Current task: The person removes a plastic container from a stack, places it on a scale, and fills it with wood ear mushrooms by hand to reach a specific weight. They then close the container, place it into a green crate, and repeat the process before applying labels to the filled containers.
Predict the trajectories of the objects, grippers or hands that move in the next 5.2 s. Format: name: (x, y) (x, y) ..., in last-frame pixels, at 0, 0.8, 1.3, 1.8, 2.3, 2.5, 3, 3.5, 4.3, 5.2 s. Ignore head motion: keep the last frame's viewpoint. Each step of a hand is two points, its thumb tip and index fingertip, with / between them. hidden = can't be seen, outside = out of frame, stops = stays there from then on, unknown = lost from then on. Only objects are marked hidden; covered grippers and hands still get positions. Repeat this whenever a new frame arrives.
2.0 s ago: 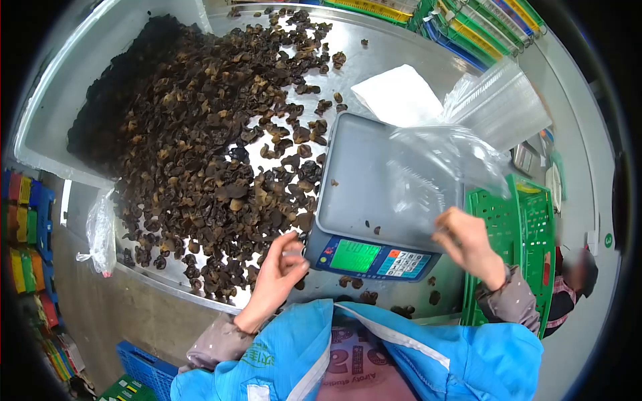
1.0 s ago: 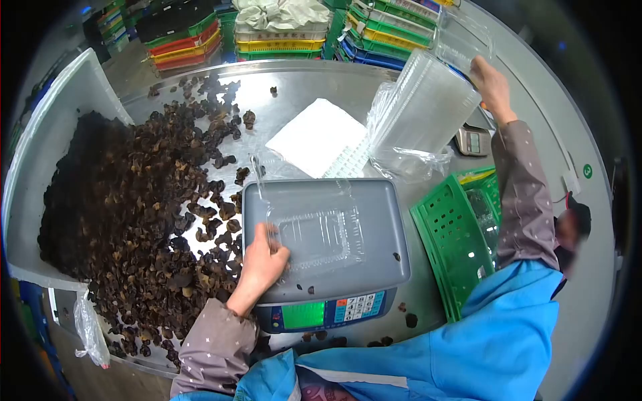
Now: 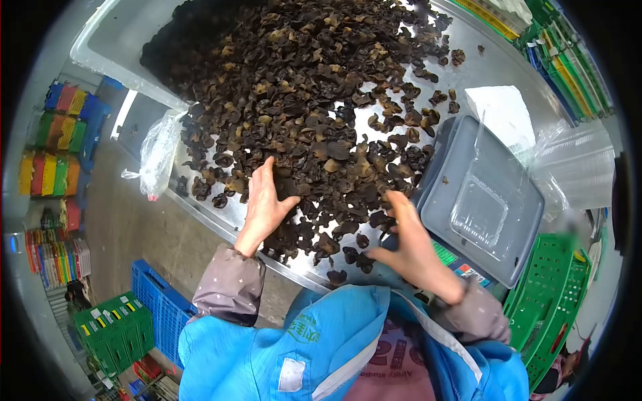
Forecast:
clear plastic clamshell container: (483, 208) (483, 208) (483, 208) (483, 208) (483, 208) (483, 208) (483, 208) (483, 208) (490, 218) (551, 358)
handful of wood ear mushrooms: hidden (328, 164) (491, 192) (480, 211) (471, 207) (471, 207) (471, 207) (471, 207) (478, 206) (545, 352)
left hand: (295, 198)/(271, 157) (315, 174)/(318, 140) (478, 207)/(509, 168) (478, 216)/(503, 186) (487, 190)/(489, 183) (461, 188)/(470, 183) (371, 184)/(373, 163) (472, 148)/(459, 118) (447, 219)/(467, 186) (513, 268)/(515, 250)
right hand: (380, 247)/(396, 189) (327, 183)/(335, 136) (499, 218)/(533, 180) (519, 234)/(526, 217) (507, 249)/(511, 231) (469, 251)/(467, 234) (492, 217)/(493, 191) (532, 248)/(540, 225) (497, 261)/(495, 261) (554, 364)/(554, 366)

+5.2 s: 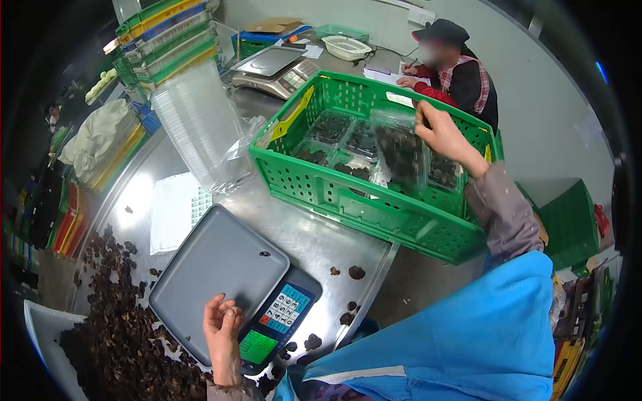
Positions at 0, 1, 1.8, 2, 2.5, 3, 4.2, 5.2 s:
clear plastic clamshell container: hidden hidden (188, 222) (209, 279) (219, 285) stops
handful of wood ear mushrooms: hidden hidden hidden hidden hidden hidden (170, 393) (220, 290)
left hand: (230, 309)/(222, 296) (230, 360)/(221, 350) (228, 392)/(214, 386) (196, 392)/(184, 383) (151, 394)/(146, 394) outside outside/(149, 396) (201, 325)/(177, 309)
right hand: (417, 130)/(422, 127) (204, 66)/(207, 64) (221, 235)/(213, 230) (246, 300)/(233, 297) (168, 370)/(164, 366) (148, 359)/(139, 349) (176, 400)/(147, 387) (239, 265)/(225, 256)

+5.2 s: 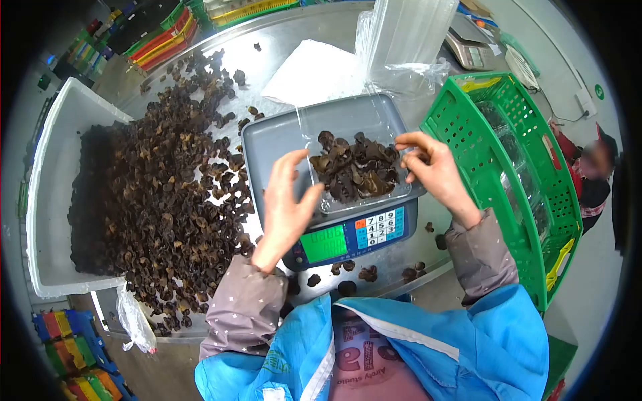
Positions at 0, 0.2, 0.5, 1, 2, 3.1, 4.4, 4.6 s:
left hand: (314, 188)/(303, 154) (243, 202)/(232, 184) (224, 221)/(211, 201) (218, 200)/(217, 196) (199, 209)/(193, 187) (320, 199)/(309, 161) (354, 186)/(350, 171) (337, 189)/(333, 174)
right hand: (407, 159)/(397, 141) (416, 160)/(410, 146) (417, 166)/(411, 155) (414, 170)/(409, 161) (397, 204)/(388, 196) (408, 187)/(412, 182) (467, 91)/(459, 79) (369, 102)/(341, 71)

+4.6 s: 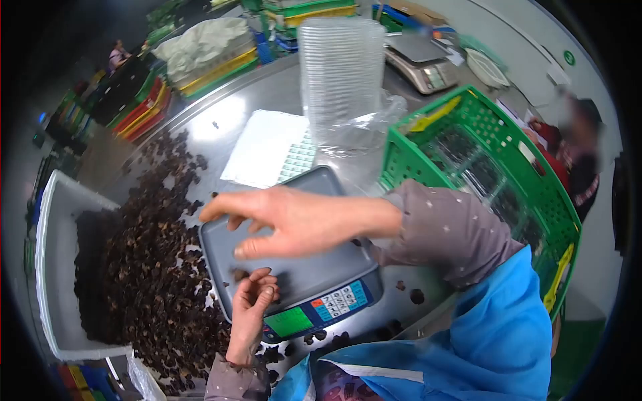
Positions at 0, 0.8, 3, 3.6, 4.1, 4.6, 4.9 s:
sheet of sticker labels: (271, 148) (269, 156) (482, 242) (444, 277) (413, 307) (424, 332) (440, 324)
left hand: (272, 288)/(268, 272) (241, 175)/(227, 178) (405, 278)/(397, 250) (383, 328)/(383, 285) (341, 321)/(340, 315) (370, 297)/(367, 303) (412, 296)/(405, 300)
right hand: (247, 237)/(222, 207) (288, 129)/(285, 124) (520, 310)/(525, 294) (497, 326)/(509, 294) (488, 329)/(495, 323) (485, 350)/(497, 342) (484, 329)/(489, 309)

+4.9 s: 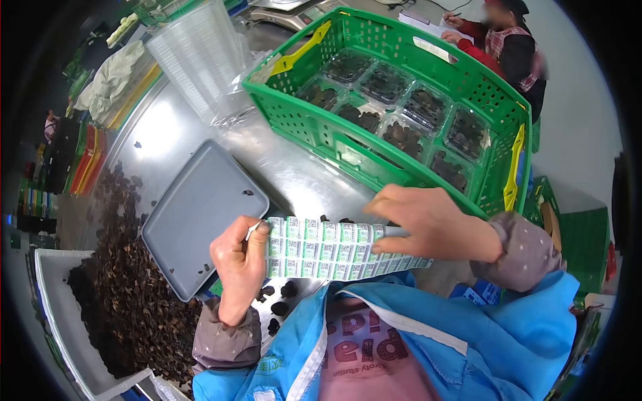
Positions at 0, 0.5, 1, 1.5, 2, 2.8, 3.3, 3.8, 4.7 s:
sheet of sticker labels: (341, 249) (367, 211) (354, 187) (350, 187) (353, 207) (370, 210) (384, 219) (391, 219) (384, 227)
small green and white sticker: hidden hidden (363, 178) (362, 179) (359, 101) (362, 114) stops
small green and white sticker: hidden hidden hidden hidden hidden (348, 192) (391, 114) (412, 136) (412, 136)
small green and white sticker: hidden hidden hidden hidden hidden hidden hidden (437, 123) (453, 165)
left hand: (263, 223)/(261, 229) (273, 182)/(268, 192) (252, 168)/(251, 181) (249, 165)/(247, 178) (255, 178)/(251, 192) (278, 186)/(271, 196) (300, 178)/(291, 192) (313, 175)/(305, 188) (309, 192)/(307, 198)
right hand: (380, 244)/(377, 217) (383, 189)/(387, 182) (326, 74)/(332, 76) (334, 103)/(335, 107) (362, 100)/(367, 100) (359, 192)/(362, 181) (409, 123)/(406, 112) (437, 136)/(441, 122) (353, 196)/(358, 191)

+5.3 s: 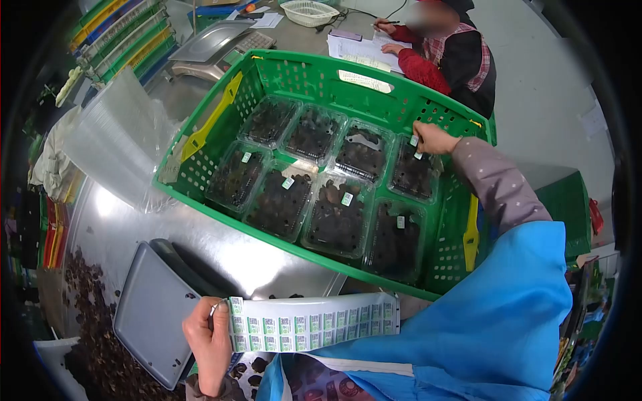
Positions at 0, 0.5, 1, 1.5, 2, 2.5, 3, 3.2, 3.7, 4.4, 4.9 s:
sheet of sticker labels: (313, 323) (307, 315) (293, 320) (272, 297) (245, 278) (96, 245) (111, 259) (116, 254) stops
small green and white sticker: (414, 140) (403, 148) (361, 180) hidden hidden hidden hidden hidden hidden hidden hidden
small green and white sticker: (418, 154) (369, 140) (308, 159) hidden hidden hidden hidden hidden hidden hidden hidden
small green and white sticker: hidden hidden (215, 287) (235, 128) (292, 96) (270, 108) (270, 108) hidden hidden hidden hidden
left hand: (221, 302)/(224, 312) (217, 294)/(218, 294) (209, 303)/(212, 307) (205, 292)/(198, 293) (180, 274)/(175, 280) (56, 283)/(55, 280) (106, 289)/(102, 287) (115, 293)/(105, 289) outside outside outside
right hand: (419, 150)/(417, 135) (371, 140)/(378, 133) (223, 294)/(221, 280) (252, 138)/(253, 128) (296, 107)/(299, 90) (239, 90)/(247, 81) (89, 117)/(92, 109) (86, 115)/(93, 107) (93, 114)/(102, 107) (119, 72)/(121, 68) (122, 72)/(126, 70)

